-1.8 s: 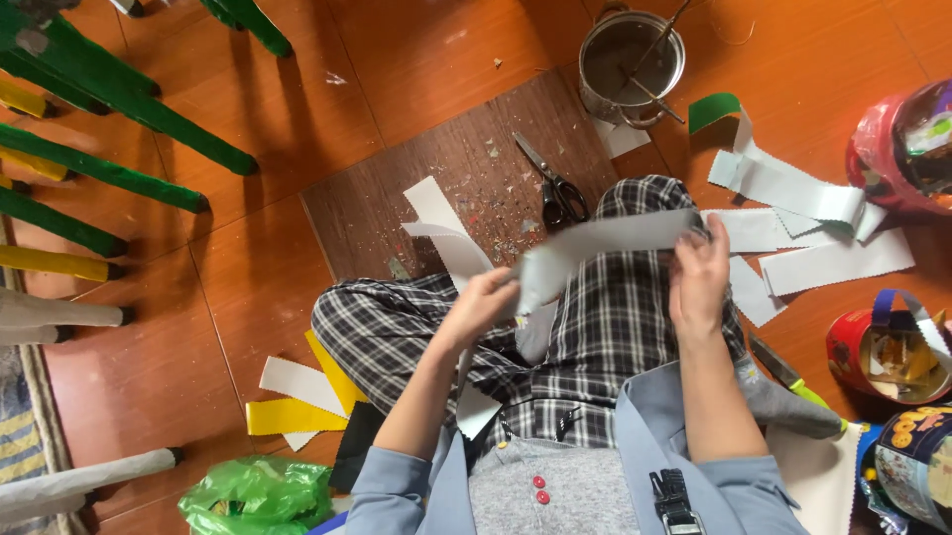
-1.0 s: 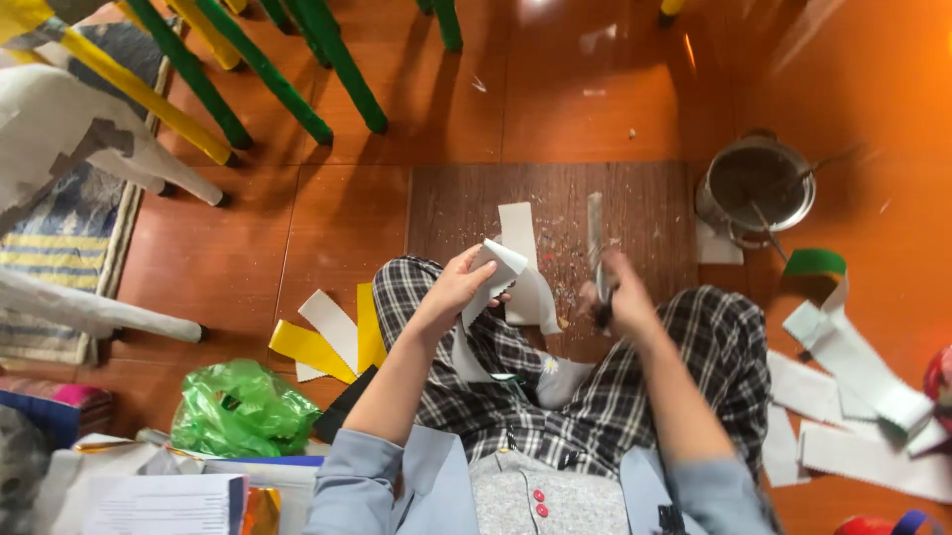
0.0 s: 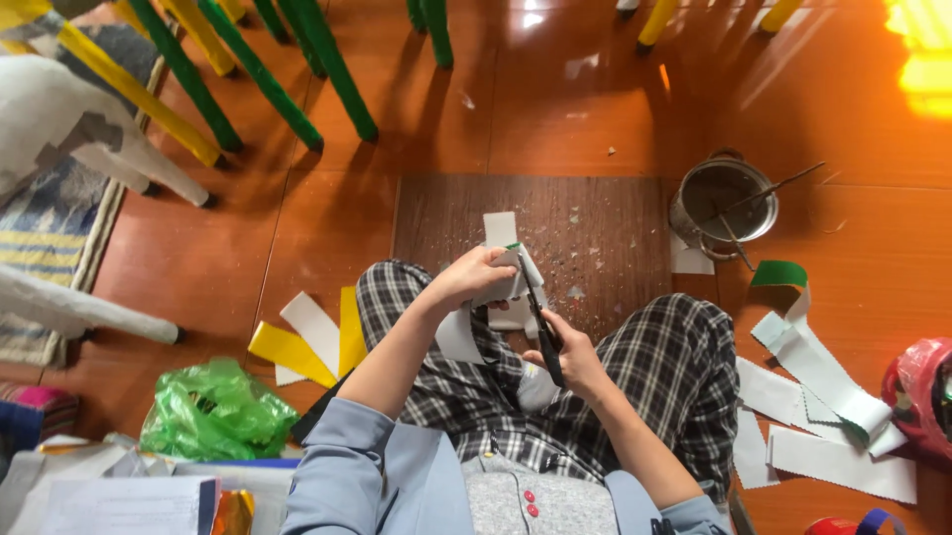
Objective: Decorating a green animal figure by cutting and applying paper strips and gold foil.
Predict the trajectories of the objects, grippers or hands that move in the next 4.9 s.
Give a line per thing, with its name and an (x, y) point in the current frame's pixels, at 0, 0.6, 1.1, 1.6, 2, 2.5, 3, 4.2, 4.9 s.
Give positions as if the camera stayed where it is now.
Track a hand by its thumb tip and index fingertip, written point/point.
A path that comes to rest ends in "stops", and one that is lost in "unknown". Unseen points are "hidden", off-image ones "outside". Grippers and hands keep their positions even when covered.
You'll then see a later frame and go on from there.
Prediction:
black-handled scissors: (541, 327) (572, 297) (642, 257) stops
long green paper strip with pale backing: (491, 290) (536, 267) (482, 295) (556, 301) (647, 342) (869, 447) (887, 433) stops
pale strip with curled green end: (811, 354) (811, 354) (811, 354) (811, 354) (811, 354) (811, 354) (811, 354) (855, 351) (870, 348)
left hand: (515, 272)/(521, 269) (559, 259)/(563, 257) (477, 265)/(490, 258) (530, 262)/(549, 257) (579, 305)/(589, 280) (546, 359)/(553, 357) (540, 351)/(546, 343) (518, 355)/(525, 351) (517, 354)/(512, 356)
right hand: (522, 357)/(533, 311) (545, 320)/(560, 287) (631, 272)/(649, 256) (542, 332)/(535, 316) (625, 350)/(625, 338) (846, 473)/(850, 472) (813, 380)/(816, 369) (813, 377)/(807, 375) (805, 359)/(796, 351)

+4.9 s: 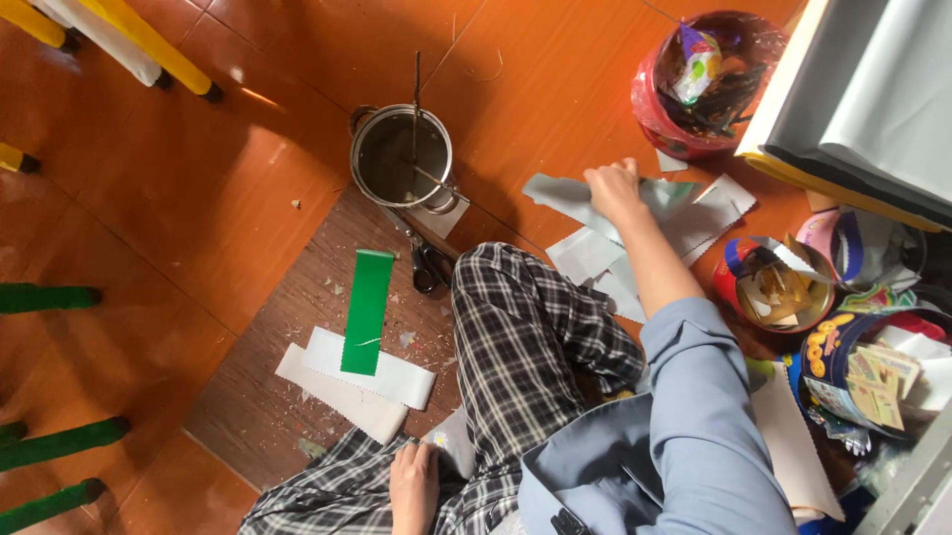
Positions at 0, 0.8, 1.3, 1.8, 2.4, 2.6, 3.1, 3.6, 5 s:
white paper strip with serrated edge: (375, 372) (375, 372) (375, 372) (375, 372) (375, 372) (375, 372) (375, 372) (375, 372) (388, 355)
pale strip with curled green end: (607, 201) (696, 268) (745, 285) (745, 285) (745, 285) hidden hidden hidden hidden
long white paper strip: (583, 253) (583, 253) (599, 217) (601, 226) (696, 238) (711, 228) (711, 228) hidden hidden
short white paper strip: (622, 294) (622, 294) (622, 294) (622, 294) (622, 294) (601, 279) (630, 227) (662, 260) hidden
left hand: (434, 452)/(433, 457) (435, 447)/(437, 441) (434, 446)/(437, 440) (436, 448)/(438, 442) (434, 443)/(436, 435) (436, 443)/(438, 435) (434, 444)/(436, 436) (427, 443)/(428, 438) (372, 364)/(365, 363)
right hand: (605, 186)/(594, 186) (651, 249)/(646, 247) (580, 227)/(559, 223) (597, 212)/(587, 215) (727, 208)/(760, 201) (615, 259)/(598, 247) (639, 215)/(647, 197) (631, 250)/(639, 243) (384, 351)/(371, 348)

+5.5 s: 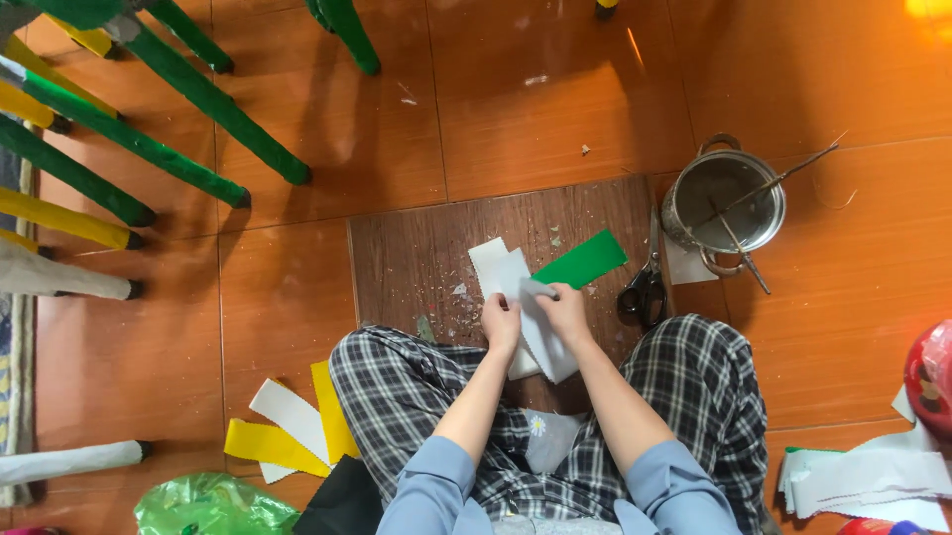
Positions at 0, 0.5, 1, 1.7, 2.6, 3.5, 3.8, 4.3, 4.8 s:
short green paper strip: (582, 263) (572, 329) (521, 307) (519, 298) (527, 293) hidden hidden hidden hidden
white paper strip with serrated edge: (535, 315) (520, 309) (536, 345) (530, 304) (529, 323) hidden hidden hidden hidden
yellow paper strip with cream backing: (492, 275) (492, 275) (490, 271) (494, 268) (475, 298) (493, 405) (486, 426) (450, 476) (471, 512)
left hand: (514, 304)/(509, 302) (505, 299)/(499, 291) (509, 295)/(511, 292) (496, 289)/(486, 285) (456, 299)/(448, 275) (475, 427)/(455, 368) (486, 447)/(477, 388) (415, 438)/(476, 419) (434, 423)/(497, 428)
right hand: (534, 296)/(542, 286) (545, 286)/(540, 251) (518, 270)/(529, 236) (526, 294)/(528, 271) (534, 290)/(537, 275) (508, 418)/(497, 382) (497, 456)/(485, 421) (522, 507)/(504, 470) (486, 471)/(470, 442)

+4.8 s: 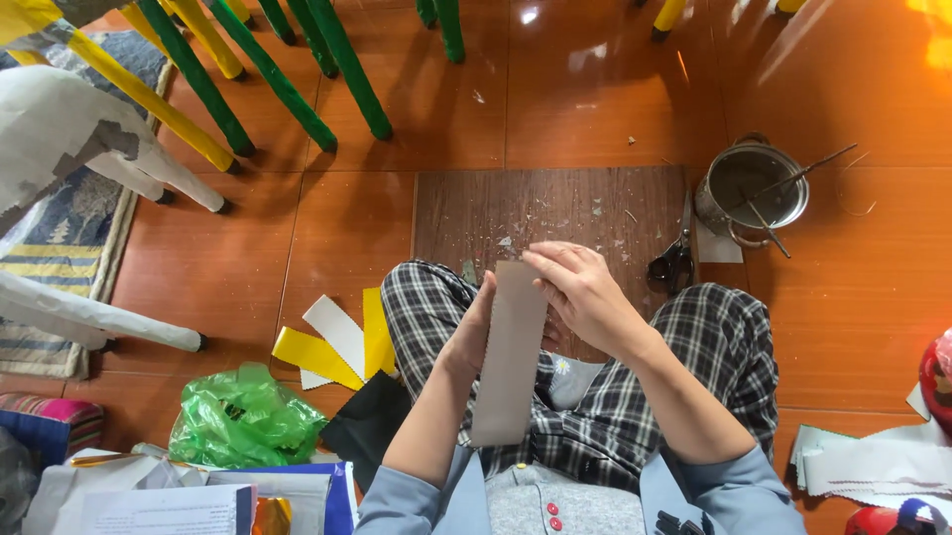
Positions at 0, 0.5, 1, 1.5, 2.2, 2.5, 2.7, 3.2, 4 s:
yellow paper strip with cream backing: (509, 354) (512, 364) (506, 367) (566, 240) (565, 219) (561, 226) (559, 229) (564, 224) (497, 237)
left hand: (491, 269)/(541, 283) (547, 308)/(552, 291) (562, 314)/(560, 245) (511, 253)/(512, 238) (504, 231)/(513, 223) (507, 230)/(509, 224) (509, 236)/(510, 232) (506, 233)/(509, 227) (503, 219)/(522, 215)
right hand: (537, 283)/(526, 259) (529, 283)/(522, 273) (547, 297)/(536, 283) (620, 235)/(625, 223) (614, 230)/(613, 221) (614, 234)/(611, 225) (615, 235)/(612, 230) (616, 234)/(616, 221) (551, 280)/(565, 258)

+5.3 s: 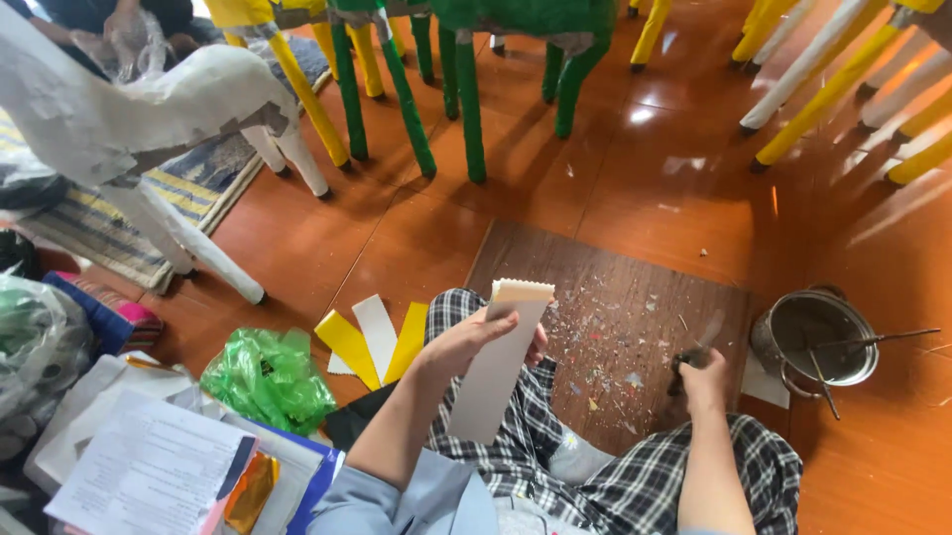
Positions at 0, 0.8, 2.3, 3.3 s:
black-handled scissors: (695, 357) (539, 432) (487, 363) (699, 348)
yellow paper strip with cream backing: (498, 361) (436, 408) (316, 465) (522, 333)
left hand: (522, 312)/(537, 329) (481, 380)/(497, 391) (335, 404)/(358, 426) (471, 342)/(494, 330)
right hand: (672, 358)/(712, 346) (526, 476)/(523, 390) (491, 371)/(470, 340) (586, 332)/(580, 324)

